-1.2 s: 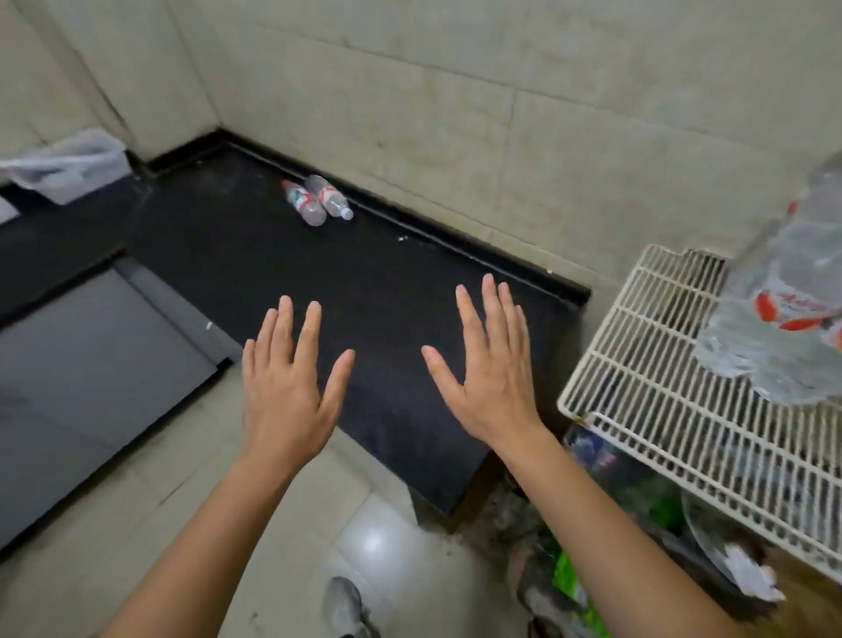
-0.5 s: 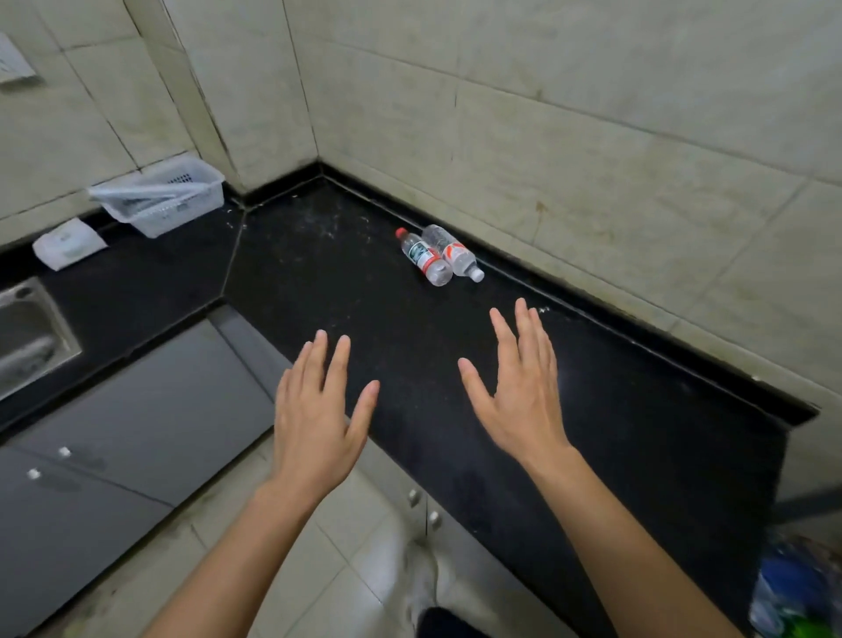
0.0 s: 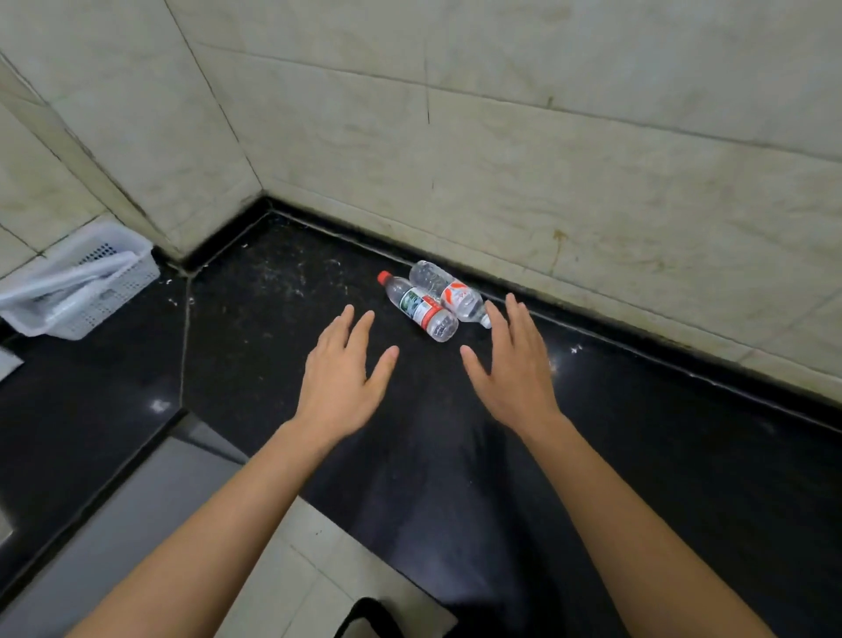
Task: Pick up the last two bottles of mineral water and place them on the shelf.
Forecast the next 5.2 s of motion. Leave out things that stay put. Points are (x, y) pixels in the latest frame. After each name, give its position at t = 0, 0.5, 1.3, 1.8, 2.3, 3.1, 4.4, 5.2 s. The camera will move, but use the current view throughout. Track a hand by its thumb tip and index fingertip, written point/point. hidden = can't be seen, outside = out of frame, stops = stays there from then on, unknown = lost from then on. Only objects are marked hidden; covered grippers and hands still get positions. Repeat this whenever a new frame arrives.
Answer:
water bottle with red cap: (420, 308) (413, 299) (387, 341) (391, 326) (403, 335) (432, 392) hidden hidden
water bottle with white cap: (450, 292) (450, 292) (448, 320) (469, 328) (494, 353) (478, 449) hidden hidden
left hand: (391, 351)/(365, 315) (436, 317)/(438, 293) (395, 297)/(351, 309) (398, 309)/(378, 286) (410, 341)/(406, 309) (440, 394)/(435, 362) unknown
right hand: (467, 349)/(495, 305) (469, 348)/(497, 324) (453, 357)/(480, 347) (494, 345)/(507, 343) (491, 342)/(519, 308) (470, 435)/(505, 437) unknown

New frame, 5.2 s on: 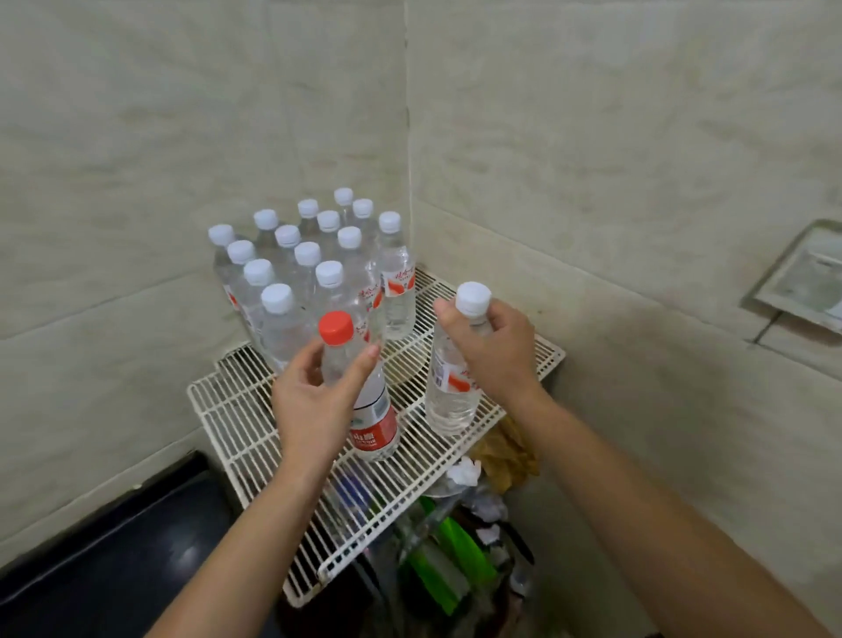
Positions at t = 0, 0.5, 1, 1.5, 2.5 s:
water bottle with red cap: (360, 392) (390, 369) (443, 329) (400, 291) (403, 308)
water bottle with white cap: (458, 366) (465, 330) (483, 311) (445, 279) (435, 287)
left hand: (378, 350)/(356, 330) (372, 323)/(334, 297) (442, 272)/(417, 270) (396, 222)/(377, 231) (406, 255)/(377, 257)
right hand: (438, 303)/(457, 333) (437, 281)/(426, 278) (460, 254)/(448, 267) (417, 220)/(420, 239) (410, 245)/(403, 244)

